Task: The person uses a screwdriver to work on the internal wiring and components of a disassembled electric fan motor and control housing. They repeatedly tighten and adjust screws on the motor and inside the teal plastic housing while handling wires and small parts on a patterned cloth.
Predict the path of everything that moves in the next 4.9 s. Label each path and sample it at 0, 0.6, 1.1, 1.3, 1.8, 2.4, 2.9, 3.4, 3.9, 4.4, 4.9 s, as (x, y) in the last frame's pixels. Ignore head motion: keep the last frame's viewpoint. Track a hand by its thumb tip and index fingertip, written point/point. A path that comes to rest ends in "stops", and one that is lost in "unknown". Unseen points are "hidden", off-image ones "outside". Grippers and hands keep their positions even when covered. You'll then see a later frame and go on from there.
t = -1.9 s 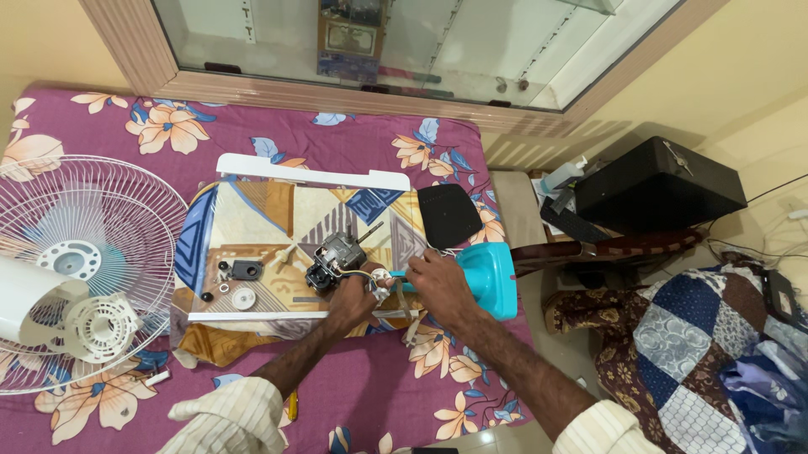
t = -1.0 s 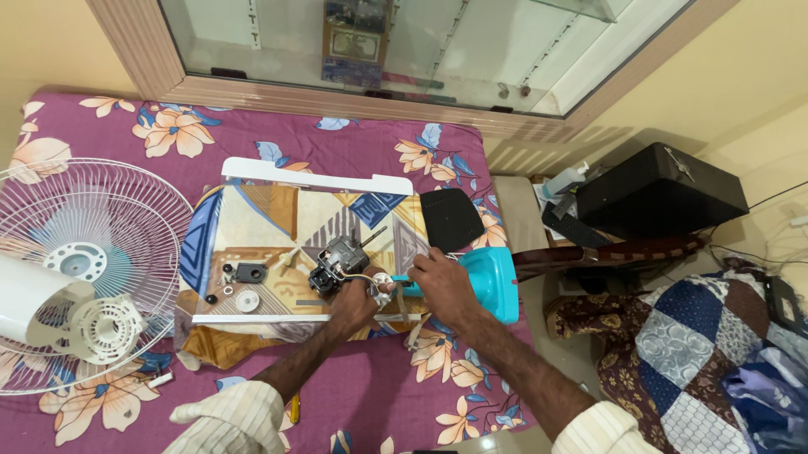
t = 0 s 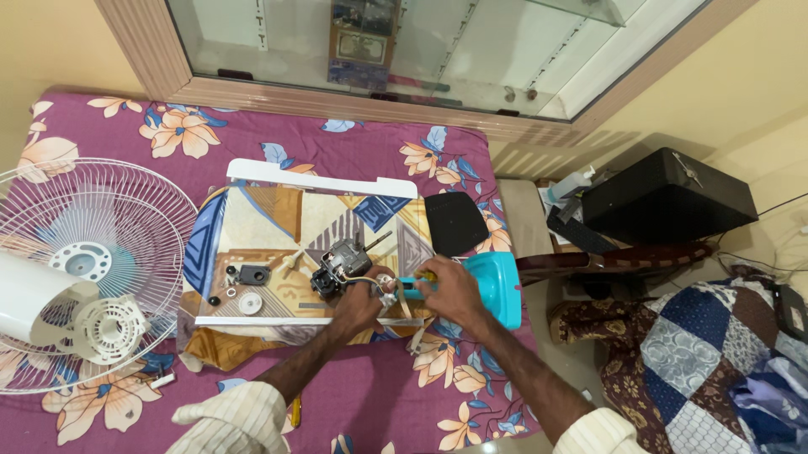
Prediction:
yellow-handled screwdriver: (423, 277) (406, 284) (399, 289) (394, 295) (403, 278) (394, 289) (408, 277) (400, 276) (393, 292) (409, 280) (433, 252)
left hand: (396, 282)/(392, 278) (395, 285)/(391, 276) (391, 294)/(391, 271) (392, 300)/(392, 276) (394, 292)/(391, 275) (391, 299)/(391, 277) (397, 291)/(396, 276) (394, 300)/(393, 276) (395, 300)/(394, 276) (396, 288)/(396, 280) (394, 292)/(388, 276)
right hand: (416, 286)/(419, 275) (409, 291)/(399, 273) (405, 290)/(396, 279) (407, 295)/(396, 285) (396, 284)/(401, 281) (400, 297)/(394, 282) (399, 283)/(405, 283) (391, 293)/(406, 290) (407, 297)/(393, 286) (402, 287)/(401, 277) (426, 257)/(432, 257)

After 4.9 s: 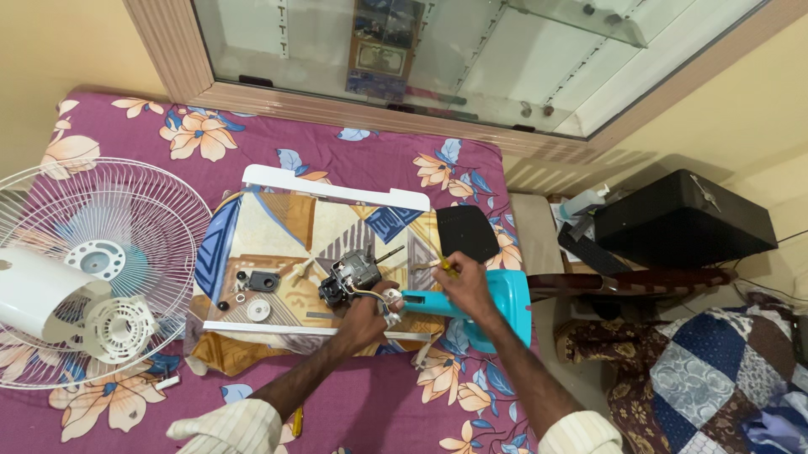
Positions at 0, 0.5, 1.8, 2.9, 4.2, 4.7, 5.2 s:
yellow-handled screwdriver: (442, 265) (422, 263) (433, 263) (447, 276) (438, 321) (429, 344) (449, 309)
left hand: (402, 304)/(396, 287) (403, 332)/(397, 300) (397, 336)/(381, 289) (401, 326)/(388, 287) (398, 309)/(396, 285) (394, 316)/(392, 284) (393, 319)/(390, 282)
right hand: (435, 269)/(442, 269) (419, 270)/(418, 263) (430, 271)/(431, 263) (432, 287)/(439, 296) (446, 326)/(437, 311) (431, 349)/(427, 321) (431, 322)/(427, 312)

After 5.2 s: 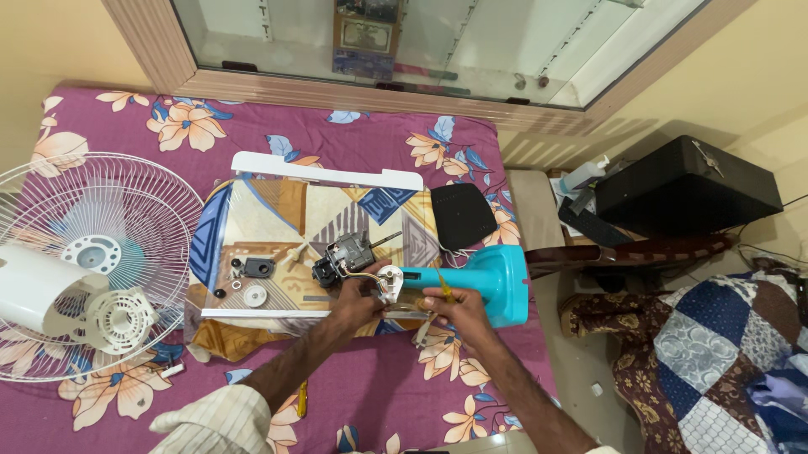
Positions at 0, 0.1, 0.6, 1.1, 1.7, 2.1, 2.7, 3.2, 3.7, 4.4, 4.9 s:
yellow-handled screwdriver: (446, 289) (443, 288) (416, 301) (435, 288) (434, 286) (434, 288) (430, 292) (420, 294) (415, 292) (408, 302) (389, 307)
flat metal link arm: (409, 306) (409, 308) (397, 312) (406, 290) (409, 290) (409, 291) (407, 295) (407, 296) (404, 296) (401, 296) (356, 305)
left hand: (390, 301)/(387, 265) (389, 300)/(387, 264) (383, 295)/(390, 265) (378, 286)/(390, 266) (379, 286)/(391, 267) (377, 286)/(389, 266) (378, 288)/(390, 266) (375, 287)/(381, 271) (350, 287)/(353, 290) (384, 291)/(390, 297) (342, 290)/(349, 284)
right hand: (428, 302)/(425, 292) (428, 299)/(423, 293) (404, 318)/(408, 323) (418, 299)/(419, 302) (420, 298)/(422, 303) (418, 299)/(422, 302) (414, 305)/(416, 310) (413, 305)/(413, 295) (427, 303)/(413, 286) (431, 307)/(419, 289) (368, 317)/(371, 302)

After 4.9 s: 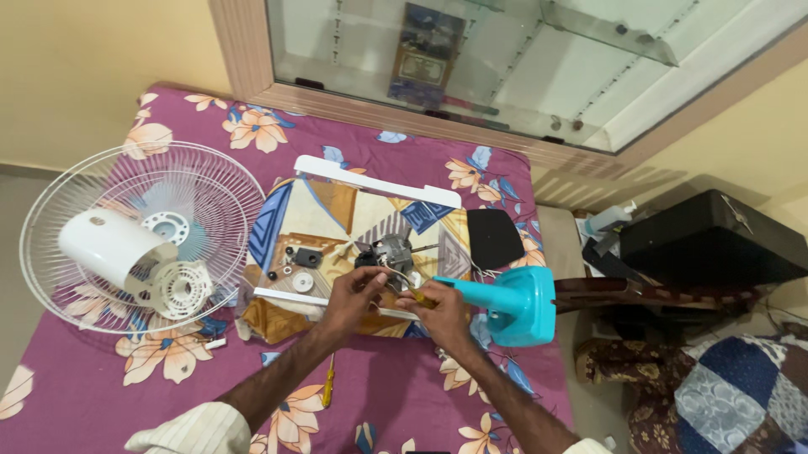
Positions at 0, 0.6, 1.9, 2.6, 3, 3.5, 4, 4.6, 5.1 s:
yellow-handled screwdriver: (422, 299) (402, 268) (402, 278) (374, 274) (344, 256) (330, 230) (327, 220) stops
flat metal link arm: (393, 294) (370, 299) (380, 297) (351, 286) (331, 280) (316, 257) (311, 239) (304, 225) (303, 228)
left hand: (383, 278)/(388, 275) (374, 282)/(381, 273) (384, 285)/(381, 278) (358, 296)/(356, 281) (326, 274)/(327, 262) (309, 247)/(313, 239) (298, 225)/(300, 226) (296, 208)/(298, 209) (299, 214)/(299, 209)
right hand: (402, 306)/(406, 293) (386, 279)/(383, 271) (384, 286)/(384, 279) (361, 286)/(363, 282) (332, 268)/(334, 264) (319, 242)/(321, 243) (321, 228)/(323, 235) stops

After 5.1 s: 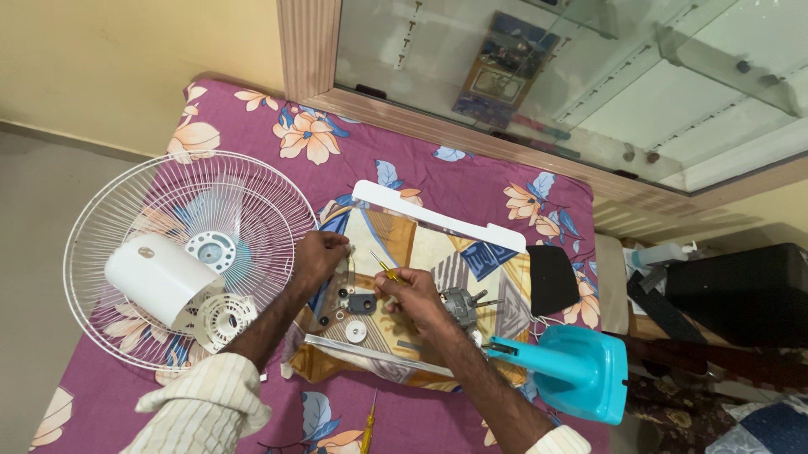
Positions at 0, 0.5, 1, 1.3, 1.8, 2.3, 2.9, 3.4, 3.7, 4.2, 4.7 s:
yellow-handled screwdriver: (388, 271) (449, 280) (482, 319) (472, 308) (471, 307) (470, 307) (444, 304) (368, 268) (351, 267) (395, 285) (444, 311)
flat metal link arm: (350, 265) (345, 272) (345, 272) (345, 272) (345, 272) (345, 272) (345, 272) (345, 272) (342, 264) (367, 265) (418, 286)
left hand: (347, 249)/(345, 241) (349, 260)/(348, 254) (352, 271)/(343, 242) (355, 265)/(346, 242) (346, 258)/(345, 235) (354, 260)/(345, 249) (327, 257)/(327, 248) (326, 251)/(325, 251) (333, 264)/(334, 255) (350, 255)/(351, 243) (404, 281)/(402, 265)
right hand: (379, 280)/(377, 281) (441, 286)/(435, 282) (474, 330)/(468, 319) (464, 319)/(458, 308) (462, 316)/(456, 308) (462, 316)/(456, 308) (434, 314)/(430, 303) (349, 278)/(364, 278) (343, 279)/(357, 271) (371, 284)/(375, 272) (422, 310)/(423, 296)

